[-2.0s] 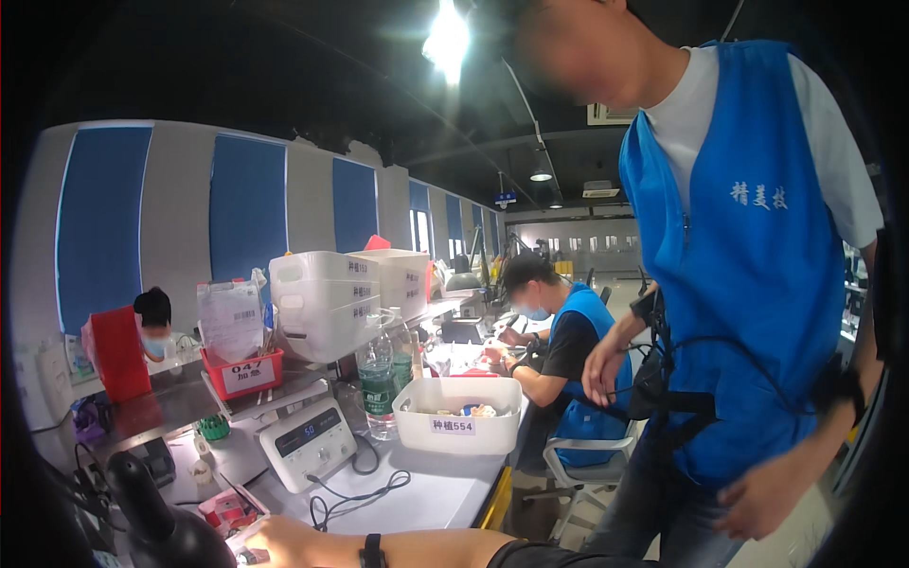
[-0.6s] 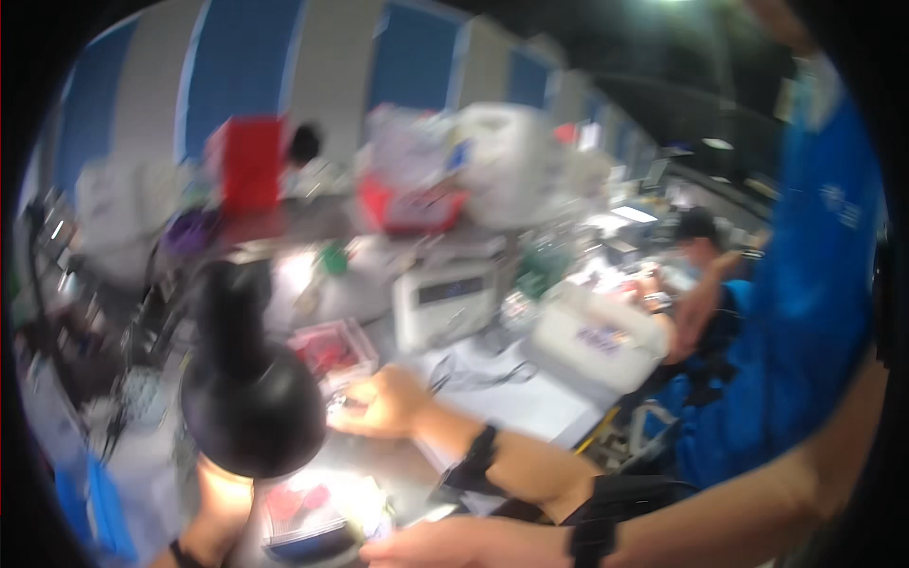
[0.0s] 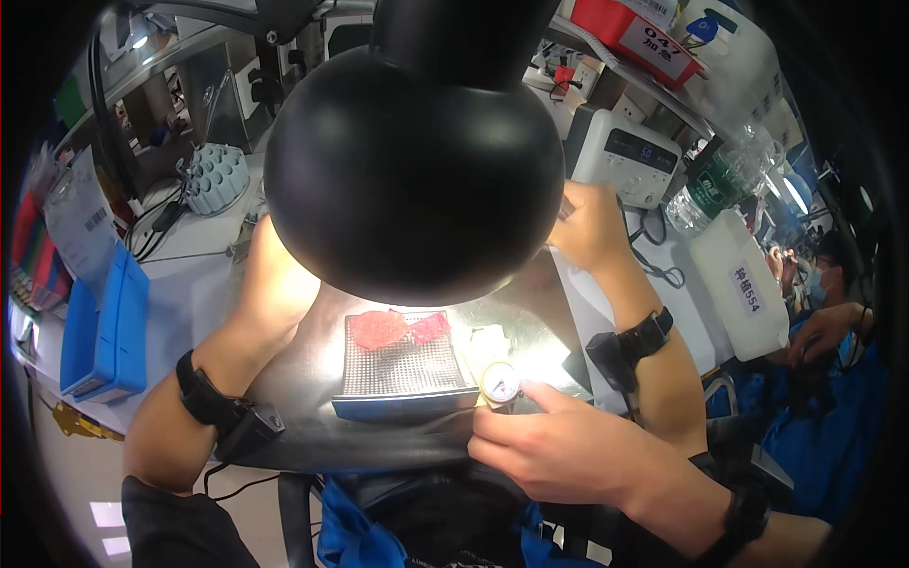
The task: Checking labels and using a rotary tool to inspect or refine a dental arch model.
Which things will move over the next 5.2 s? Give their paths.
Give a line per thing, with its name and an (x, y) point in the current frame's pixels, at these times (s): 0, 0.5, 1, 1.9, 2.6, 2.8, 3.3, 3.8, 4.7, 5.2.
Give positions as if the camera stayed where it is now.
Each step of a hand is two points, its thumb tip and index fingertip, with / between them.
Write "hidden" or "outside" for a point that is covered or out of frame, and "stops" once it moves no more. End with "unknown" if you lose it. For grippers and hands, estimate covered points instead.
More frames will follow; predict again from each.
rotary handpiece with grinding disc: (564, 207) (567, 205) (570, 207) (575, 208) (565, 206) (561, 205) (573, 210) (568, 211) (527, 218) (490, 228)
left hand: (337, 225)/(349, 198) (349, 241)/(345, 199) unknown
right hand: (538, 233)/(548, 236) (542, 403)/(553, 402) (520, 405)/(517, 403) (505, 405)/(508, 408) (504, 442)/(520, 410) (500, 433)/(525, 387) (632, 330)/(624, 285) (554, 391)/(571, 369) (497, 240)/(532, 222) (490, 263)/(520, 249)

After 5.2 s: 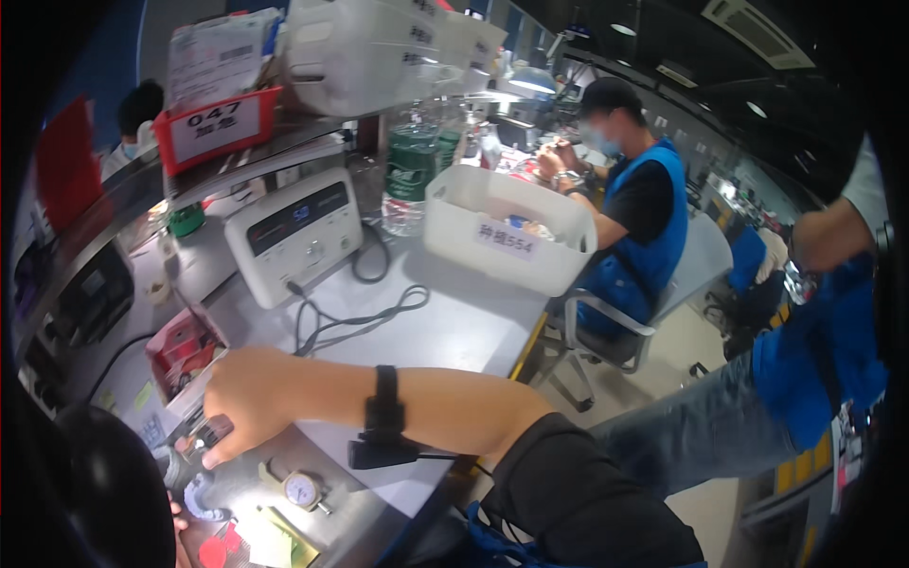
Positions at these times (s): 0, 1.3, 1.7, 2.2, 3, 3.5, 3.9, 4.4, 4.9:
rotary handpiece with grinding disc: (207, 433) hidden hidden (285, 535) (277, 548) (273, 547) (275, 542) (279, 541) hidden
left hand: (125, 477)/(131, 447) outside outside outside/(251, 555) outside/(239, 546) outside/(243, 548) outside/(238, 551) outside/(250, 562) outside
right hand: (224, 464)/(246, 420) (279, 544)/(274, 535) (292, 541)/(266, 519) (287, 557)/(261, 526) (282, 564)/(289, 522) (278, 563)/(287, 523) (277, 562)/(281, 514) (275, 561)/(254, 516) (283, 558)/(251, 525)

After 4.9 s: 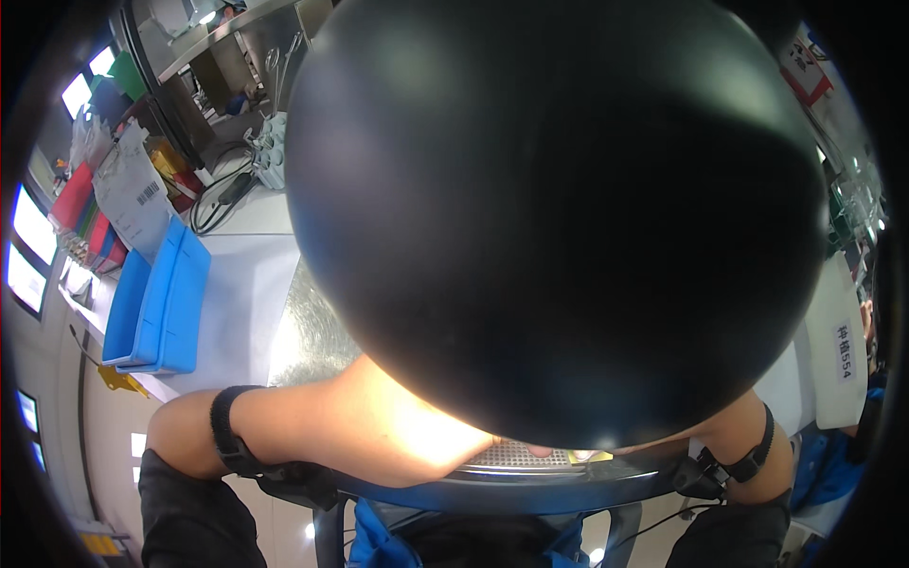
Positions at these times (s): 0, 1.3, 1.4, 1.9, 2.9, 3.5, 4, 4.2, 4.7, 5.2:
left hand: (494, 424)/(520, 411) (519, 442)/(550, 453) (506, 423)/(543, 424) (514, 431)/(564, 438) (504, 425)/(552, 429) (514, 429)/(552, 432) (513, 445)/(555, 435) (515, 444)/(558, 433) (503, 441)/(541, 441) (472, 428)/(485, 423)
right hand: (581, 428)/(603, 369) (598, 429)/(614, 382) (578, 421)/(591, 375) (586, 433)/(602, 383) (577, 436)/(604, 372) (581, 433)/(601, 362) (577, 446)/(591, 380) (577, 444)/(591, 378) (580, 460)/(597, 388) (576, 467)/(608, 397)

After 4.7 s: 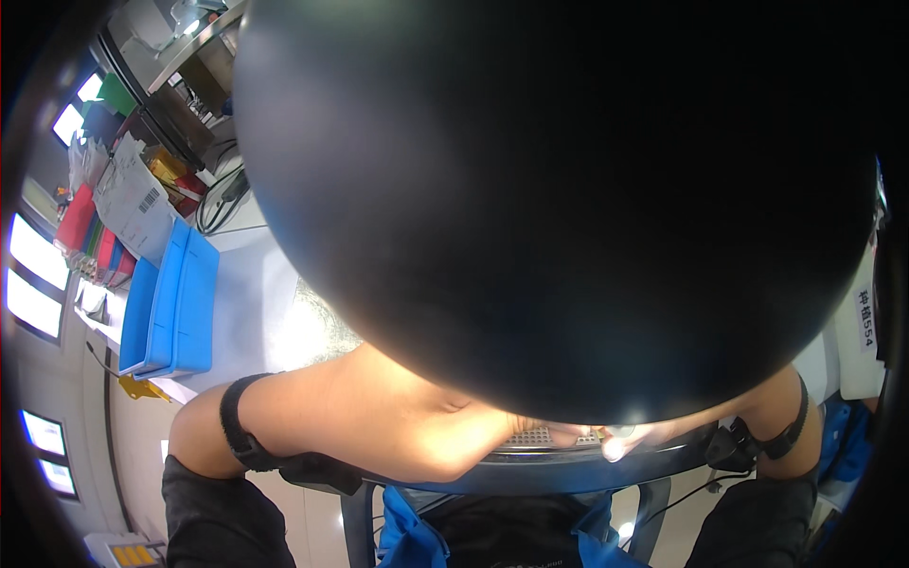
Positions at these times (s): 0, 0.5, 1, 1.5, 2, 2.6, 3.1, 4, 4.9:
rotary handpiece with grinding disc: (622, 430) (608, 433) (608, 421) (606, 424) (603, 428) (586, 398) (607, 413) (604, 404) (600, 441)
left hand: (518, 418)/(559, 414) (487, 406)/(499, 400) (511, 417)/(552, 407) (518, 427)/(546, 414) (507, 411)/(544, 405) (519, 409)/(554, 399) (533, 417)/(560, 411) (536, 405)/(557, 398) (496, 401)/(522, 401)
right hand: (602, 433)/(614, 353) (598, 441)/(626, 363) (591, 431)/(627, 340) (592, 428)/(643, 337) (599, 434)/(631, 346) (587, 421)/(606, 334) (595, 431)/(612, 346) (584, 410)/(592, 330) (599, 429)/(663, 361)

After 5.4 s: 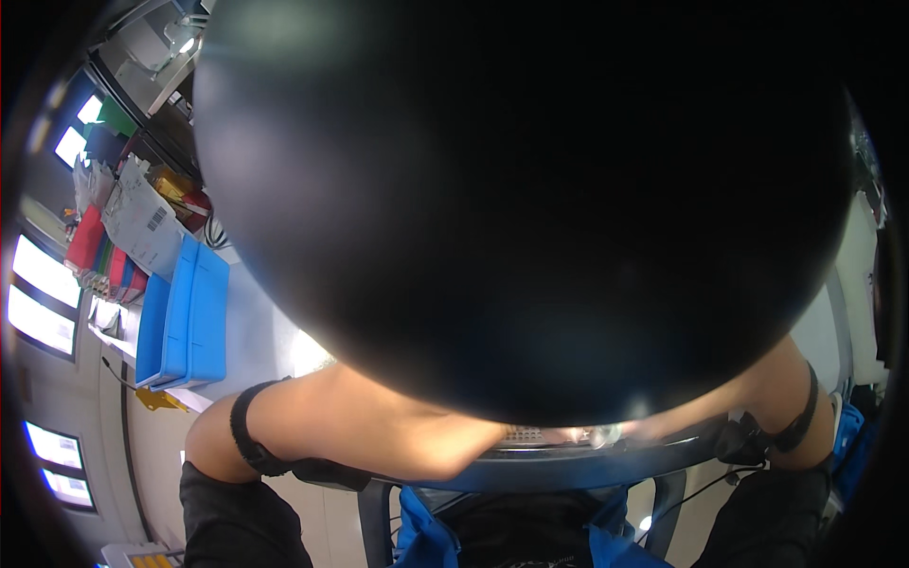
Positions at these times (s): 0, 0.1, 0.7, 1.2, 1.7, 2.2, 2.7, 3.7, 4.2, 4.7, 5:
rotary handpiece with grinding disc: (606, 433) (609, 421) (600, 424) (664, 406) (705, 281) (714, 215) (732, 229) (598, 181) (519, 229) (623, 347) (691, 374)
gray dental arch model: hidden hidden hidden hidden hidden hidden hidden (496, 263) (455, 249) hidden hidden
left hand: (501, 398)/(529, 394) (512, 399)/(550, 387) (505, 396)/(553, 381) (507, 390)/(547, 390) (504, 327)/(537, 302) (559, 279)/(564, 223) (563, 269)/(552, 246) (499, 267)/(493, 243) (426, 236)/(424, 209) (510, 328)/(521, 279) (548, 358)/(571, 324)
right hand: (591, 418)/(645, 349) (598, 432)/(645, 359) (598, 417)/(624, 342) (601, 373)/(636, 311) (651, 247)/(648, 213) (715, 273)/(716, 244) (755, 297)/(748, 257) (653, 235)/(646, 220) (558, 253)/(554, 237) (630, 333)/(618, 299) (637, 342)/(651, 318)

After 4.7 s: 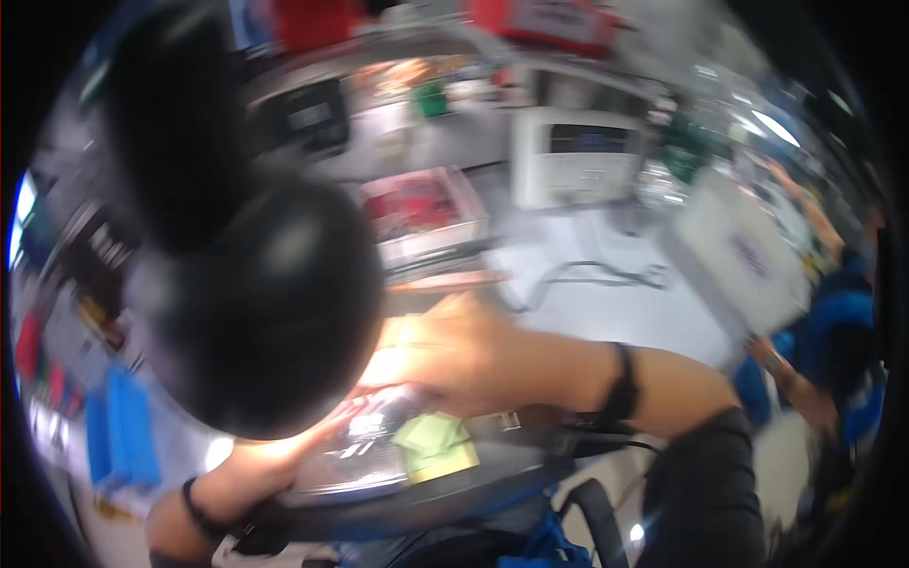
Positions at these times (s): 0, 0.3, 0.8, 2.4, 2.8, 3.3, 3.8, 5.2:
rotary handpiece with grinding disc: (381, 415) (445, 422) (475, 452) hidden hidden hidden hidden hidden
left hand: (324, 417)/(327, 379) (352, 434)/(355, 406) (358, 441)/(359, 419) (341, 452)/(345, 444) (332, 454)/(344, 443) (344, 450)/(356, 438) (332, 455)/(346, 442) (331, 456)/(342, 444)
right hand: (391, 403)/(358, 382) (400, 408)/(392, 389) (418, 423)/(426, 410) (390, 430)/(375, 389) (385, 409)/(371, 383) (392, 429)/(373, 381) (381, 426)/(359, 386) (374, 419)/(358, 379)

